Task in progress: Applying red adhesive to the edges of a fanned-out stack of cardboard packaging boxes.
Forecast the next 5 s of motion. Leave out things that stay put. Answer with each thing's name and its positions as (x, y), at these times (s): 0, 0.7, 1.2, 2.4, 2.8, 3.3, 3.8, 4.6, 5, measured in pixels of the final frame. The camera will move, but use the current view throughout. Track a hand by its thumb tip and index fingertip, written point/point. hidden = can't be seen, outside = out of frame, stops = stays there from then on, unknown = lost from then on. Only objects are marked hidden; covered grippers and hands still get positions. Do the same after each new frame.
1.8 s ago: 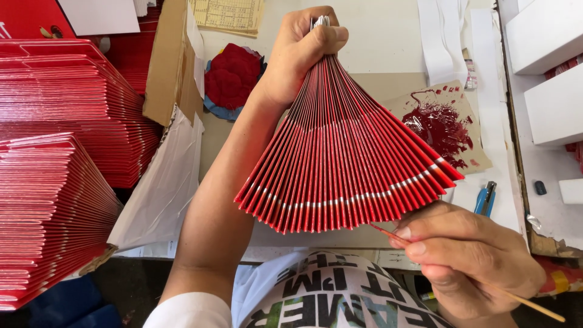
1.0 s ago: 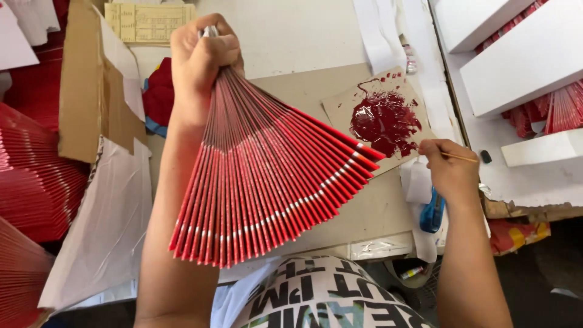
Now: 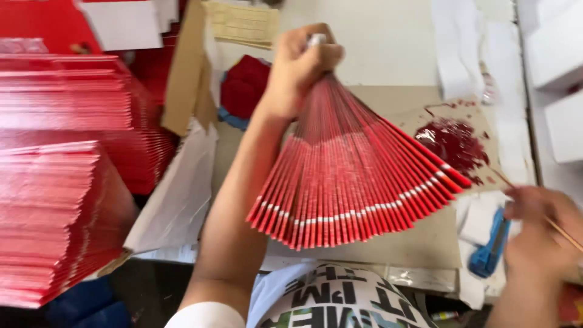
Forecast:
fanned stack of flat red cardboard boxes: (343, 164) (354, 161) stops
thin wooden stick with red tip: (537, 210) (468, 280) (474, 285) (464, 289) (463, 290) (458, 293) (451, 294) (452, 294) (443, 295)
left hand: (325, 46)/(317, 60) (333, 42)/(324, 65) (334, 42)/(326, 64) (337, 40)/(320, 64) stops
right hand: (526, 208)/(514, 205) (444, 279)/(440, 257) (442, 277)/(438, 257) (433, 284)/(426, 259) (434, 291)/(428, 262) (427, 293)/(421, 261) (411, 288)/(415, 262) (410, 287)/(413, 262) (400, 287)/(404, 261)

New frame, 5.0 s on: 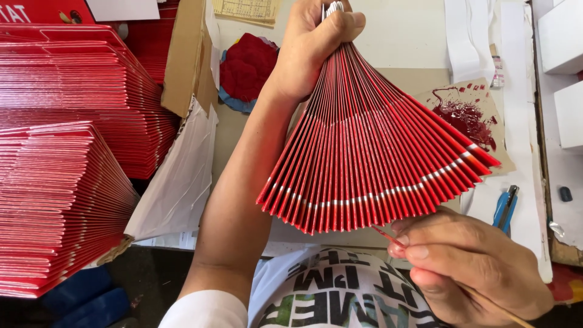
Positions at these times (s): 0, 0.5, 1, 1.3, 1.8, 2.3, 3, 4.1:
thin wooden stick with red tip: (457, 279) (458, 279) (453, 282) (450, 283) (449, 283) (440, 283) (436, 283) (430, 284)
left hand: (353, 15)/(322, 36) (352, 17)/(321, 36) (351, 17)/(323, 37) (350, 15)/(325, 37) (351, 14)/(328, 34) (350, 14)/(332, 37) (352, 14)/(326, 39) (354, 16)/(335, 35)
right hand: (412, 270)/(417, 245) (408, 267)/(414, 245) (404, 270)/(413, 247) (402, 266)/(410, 248) (399, 268)/(409, 249) (389, 266)/(401, 248) (389, 270)/(398, 252) (388, 268)/(397, 247)

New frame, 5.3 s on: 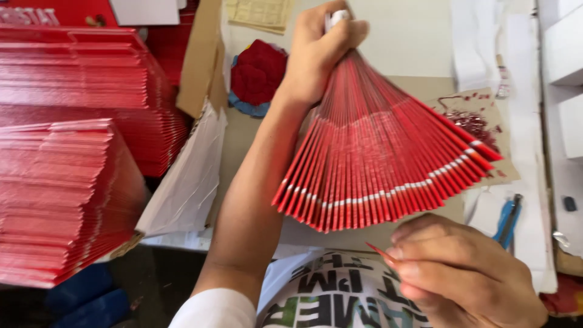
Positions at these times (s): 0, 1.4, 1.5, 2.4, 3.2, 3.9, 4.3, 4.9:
thin wooden stick with red tip: (439, 293) (546, 199) (559, 198) (451, 266) (452, 267) (450, 270) (441, 268) (429, 267)
right hand: (412, 282)/(415, 260) (528, 188)/(519, 187) (545, 194)/(531, 193) (415, 248)/(414, 229) (414, 251)/(413, 230) (407, 259)/(410, 237) (396, 251)/(403, 231) (388, 252)/(393, 232)

